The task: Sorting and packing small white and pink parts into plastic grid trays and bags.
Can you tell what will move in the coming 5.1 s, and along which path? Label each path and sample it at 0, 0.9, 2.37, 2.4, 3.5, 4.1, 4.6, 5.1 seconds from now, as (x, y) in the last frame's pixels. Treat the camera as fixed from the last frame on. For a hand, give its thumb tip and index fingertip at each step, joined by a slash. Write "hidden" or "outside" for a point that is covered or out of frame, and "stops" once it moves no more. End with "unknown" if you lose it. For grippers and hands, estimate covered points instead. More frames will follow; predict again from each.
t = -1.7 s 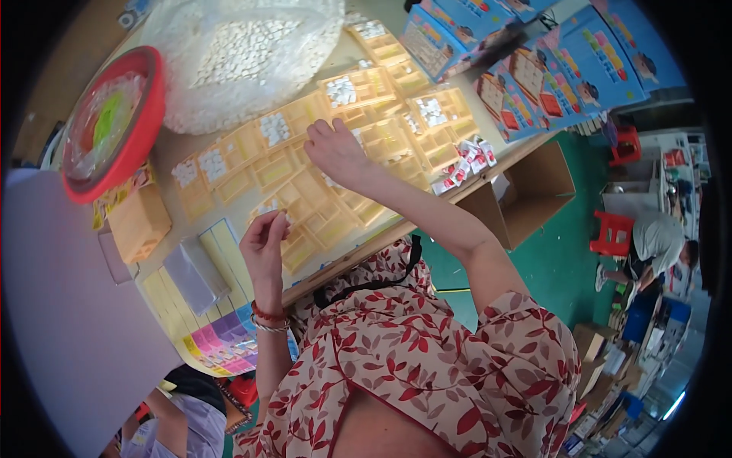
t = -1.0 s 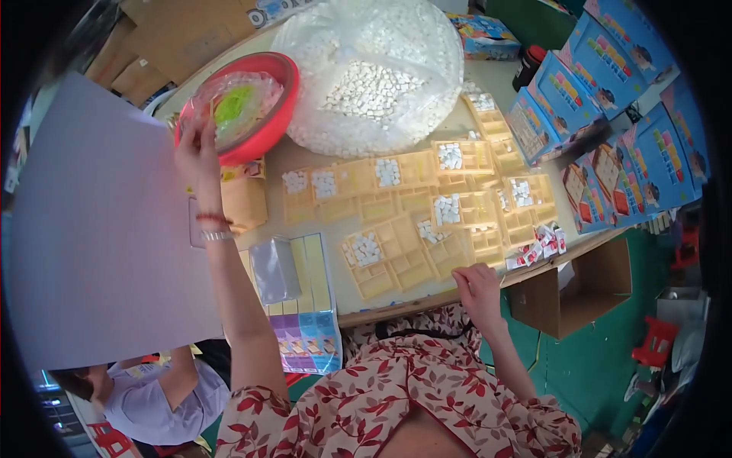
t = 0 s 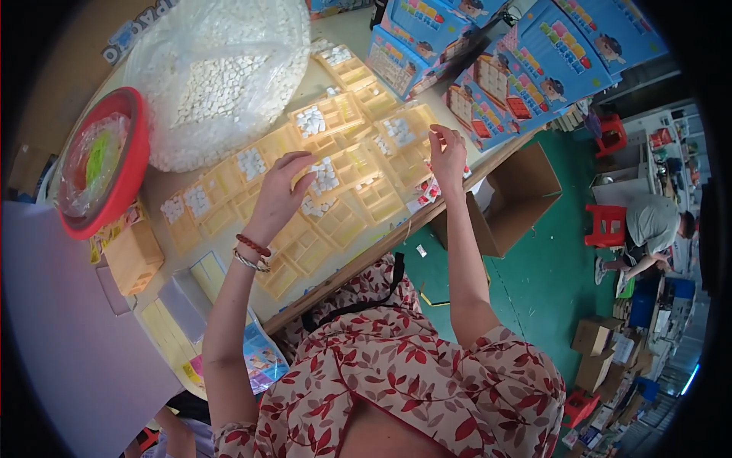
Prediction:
small white tile: hidden hidden (376, 164) (378, 161) (370, 147) (256, 228) hidden hidden
left hand: (310, 175)/(314, 157) (281, 217)/(284, 204) (207, 229)/(214, 215) (204, 238)/(210, 224) (245, 253)/(247, 238) (207, 285)/(208, 272) (232, 265)/(232, 251) (217, 273)/(215, 260)
right hand: (432, 136)/(433, 129) (419, 135)/(425, 134) (377, 167)/(379, 161) (380, 165)/(382, 159) (373, 156)/(375, 151) (261, 231)/(260, 225) (279, 205)/(283, 203) (257, 186)/(259, 182)

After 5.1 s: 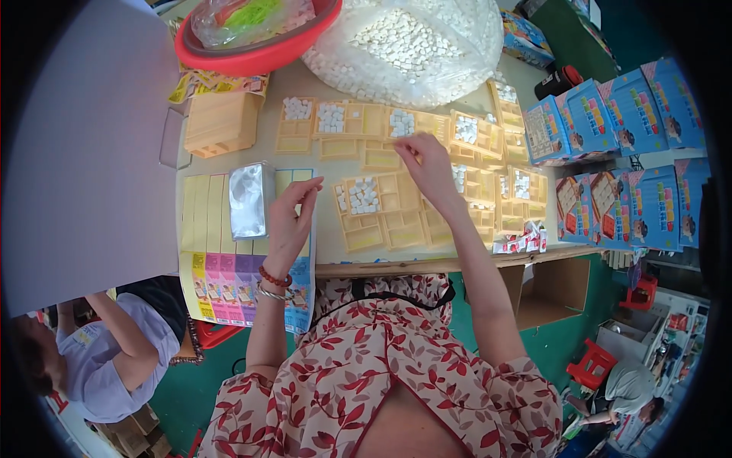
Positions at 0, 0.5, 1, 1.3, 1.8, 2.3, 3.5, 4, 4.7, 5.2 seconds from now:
left hand: (315, 192)/(321, 179) (331, 212)/(339, 200) (335, 206)/(344, 195) (335, 208)/(344, 197) (351, 205)/(359, 195) (350, 206)/(359, 195) (345, 199)/(353, 188) (325, 134)/(331, 122) (292, 118)/(300, 107) (294, 119)/(298, 103)
right hand: (401, 147)/(402, 145) (362, 116)/(359, 115) (407, 95)/(407, 93) (498, 131)/(499, 132) (478, 131)/(481, 130) (478, 132)/(479, 129) (506, 125)/(499, 116) (494, 123)/(488, 116) (538, 160)/(536, 151) (524, 151)/(524, 150)

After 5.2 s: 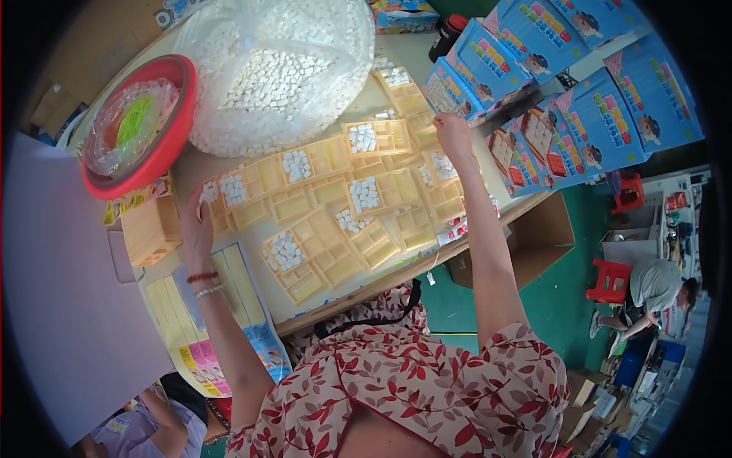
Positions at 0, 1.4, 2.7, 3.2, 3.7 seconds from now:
left hand: (203, 204)/(201, 187) (223, 241)/(221, 225) (231, 265)/(228, 262) (197, 268)/(201, 260) (145, 325)/(147, 316)
right hand: (435, 124)/(436, 122) (427, 110)/(431, 110) (349, 262)/(352, 258) (327, 259)/(331, 259) (257, 281)/(248, 264)

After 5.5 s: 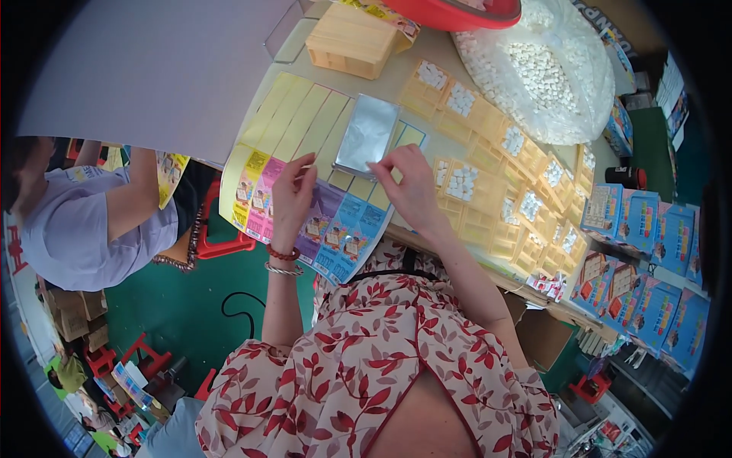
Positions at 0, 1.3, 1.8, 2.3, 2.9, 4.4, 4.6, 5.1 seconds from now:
blue sticker label: (356, 243) (356, 243) (356, 243) (356, 243) (364, 234) (358, 215) (359, 195) (360, 132)
left hand: (312, 169)/(311, 157) (235, 220)/(235, 215) (331, 286)/(335, 277) (352, 289)/(355, 285) (357, 285)/(358, 280) (346, 216)/(351, 208) (344, 192)/(350, 187) (349, 126)/(336, 120)
right hand: (375, 168)/(381, 167) (351, 230)/(350, 225) (346, 232)/(342, 228) (360, 274)/(356, 269) (377, 284)/(366, 276) (384, 220)/(391, 197) (391, 207)/(386, 194) (381, 139)/(399, 136)

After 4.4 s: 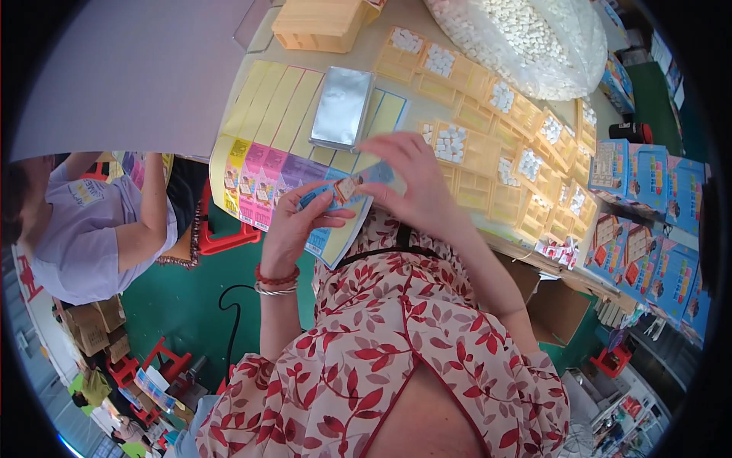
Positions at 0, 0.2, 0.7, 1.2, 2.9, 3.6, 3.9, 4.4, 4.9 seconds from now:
blue sticker label: (345, 189) (346, 168) (342, 105) (341, 111) (406, 150) (421, 187) (341, 110) (333, 111) (348, 111)
left hand: (326, 188)/(334, 181) (323, 165)/(331, 160) (325, 100)/(312, 97) (325, 98)/(313, 98) (372, 128)/(361, 123) (390, 175)/(383, 166) (322, 99)/(313, 99) (304, 114)/(298, 115) (330, 112)/(328, 106)
right hand: (364, 187)/(368, 163) (374, 175)/(370, 163) (359, 109)/(378, 103) (358, 114)/(377, 108) (427, 148)/(433, 148) (440, 190)/(448, 179) (365, 110)/(385, 104) (351, 110)/(381, 106) (363, 100)/(384, 92)

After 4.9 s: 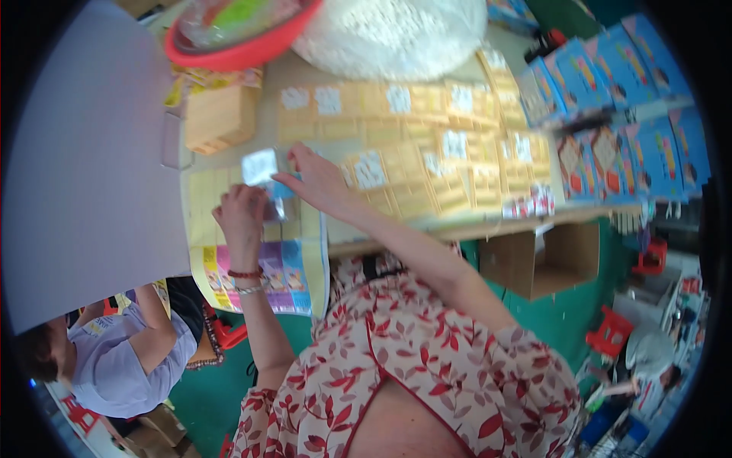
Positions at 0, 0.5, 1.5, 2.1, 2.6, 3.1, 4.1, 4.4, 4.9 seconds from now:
left hand: (264, 194)/(260, 190) (252, 162)/(249, 161) (206, 148)/(207, 148) (222, 143)/(225, 144) (180, 158)/(185, 155) (188, 131)/(185, 128) (198, 99)/(197, 109) (279, 14)/(281, 16) (300, 30)/(311, 12)
right hand: (282, 174)/(297, 156) (267, 9)/(267, 7) outside (419, 168)/(426, 168) (448, 150)/(458, 158) (414, 164)/(418, 168) (390, 119)/(393, 121) (404, 107)/(404, 109) (437, 138)/(437, 139)

